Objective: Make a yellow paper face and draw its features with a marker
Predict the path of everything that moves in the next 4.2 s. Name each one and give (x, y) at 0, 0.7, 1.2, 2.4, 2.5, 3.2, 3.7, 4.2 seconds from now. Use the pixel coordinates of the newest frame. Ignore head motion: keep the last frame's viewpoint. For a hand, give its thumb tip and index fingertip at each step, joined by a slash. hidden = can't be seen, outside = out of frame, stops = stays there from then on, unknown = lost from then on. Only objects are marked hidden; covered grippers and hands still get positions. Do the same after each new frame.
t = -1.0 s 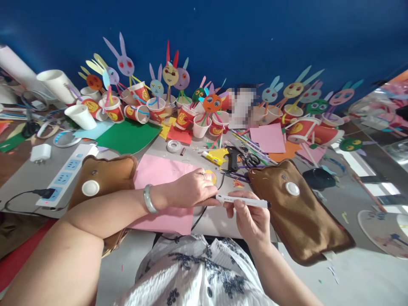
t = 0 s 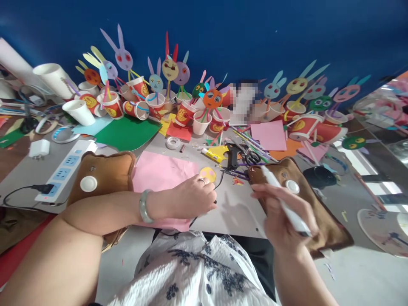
white marker pen: (250, 196) (242, 183) (222, 185) (223, 186) (221, 186) (221, 185) stops
left hand: (214, 205)/(204, 199) (201, 214)/(202, 206) (203, 209)/(209, 201) (196, 210)/(206, 195) (196, 208)/(206, 196) (195, 212)/(202, 199) (196, 222)/(200, 205) (194, 224)/(199, 205)

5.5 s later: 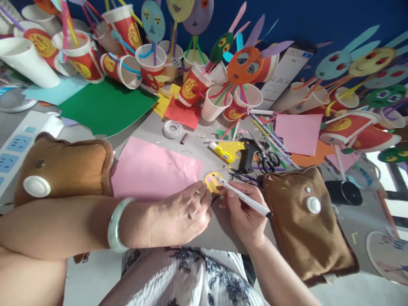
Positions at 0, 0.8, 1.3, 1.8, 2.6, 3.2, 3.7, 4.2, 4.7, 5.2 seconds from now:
white marker pen: (244, 197) (237, 197) (235, 196) (235, 197) (234, 195) (235, 197) (235, 195) (240, 197) stops

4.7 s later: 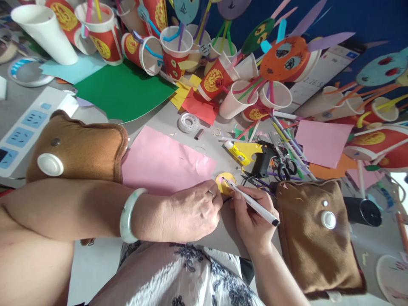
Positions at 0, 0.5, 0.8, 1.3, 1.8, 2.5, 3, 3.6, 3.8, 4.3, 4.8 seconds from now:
white marker pen: (251, 201) (252, 202) (254, 202) (253, 201) (253, 203) (255, 202) (254, 202) (254, 204) (253, 204) (251, 204) (273, 204)
right hand: (236, 192)/(238, 188) (238, 191)/(239, 188) (238, 191)/(239, 187) (237, 190)/(238, 187) (238, 191)/(239, 188) (238, 191)/(239, 188) (238, 190)/(239, 187) (239, 192)/(240, 189) (238, 192)/(239, 190) (237, 191)/(237, 189) (256, 193)/(259, 188)

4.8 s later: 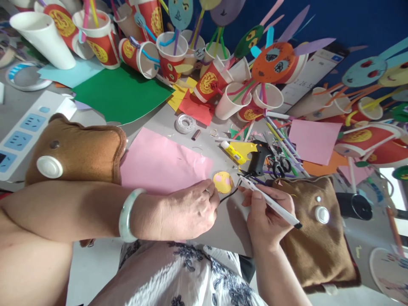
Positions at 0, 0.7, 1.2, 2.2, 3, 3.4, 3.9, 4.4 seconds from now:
white marker pen: (268, 201) (257, 201) (254, 200) (254, 199) (255, 200) (256, 201) (255, 199) (259, 200)
left hand: (204, 211)/(206, 204) (207, 212)/(212, 200) (198, 217)/(209, 201) (202, 215)/(209, 200) (200, 215)/(208, 202) (200, 214)/(213, 201) stops
right hand: (252, 190)/(255, 186) (238, 191)/(240, 186) (238, 190)/(239, 186) (238, 189)/(239, 185) (238, 190)/(241, 185) stops

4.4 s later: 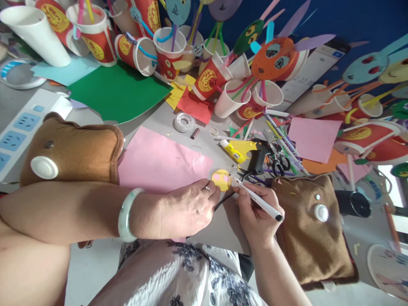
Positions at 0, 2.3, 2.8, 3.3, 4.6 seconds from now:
white marker pen: (258, 199) (265, 206) (261, 206) (255, 204) (246, 208)
right hand: (240, 189)/(242, 185) (247, 195)/(250, 190) (241, 192)/(244, 189) (238, 192)/(242, 191) (232, 195)/(235, 193)

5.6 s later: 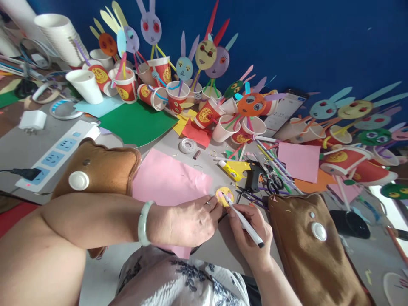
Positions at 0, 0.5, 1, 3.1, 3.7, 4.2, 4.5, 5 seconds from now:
white marker pen: (245, 224) (247, 217) (244, 216) (257, 216) (253, 219) (251, 218) (252, 219) (258, 216)
left hand: (209, 225)/(216, 214) (209, 225)/(219, 213) (207, 227)/(215, 215) (197, 232)/(211, 216) (199, 237)/(215, 216) (200, 231)/(217, 214) (201, 231)/(218, 215) unknown
right hand: (232, 210)/(233, 208) (235, 212)/(229, 203) (230, 211)/(228, 208) (238, 206)/(238, 205) (236, 208)/(238, 207) (235, 208)/(235, 206) (235, 209)/(236, 206) (239, 205)/(239, 205)

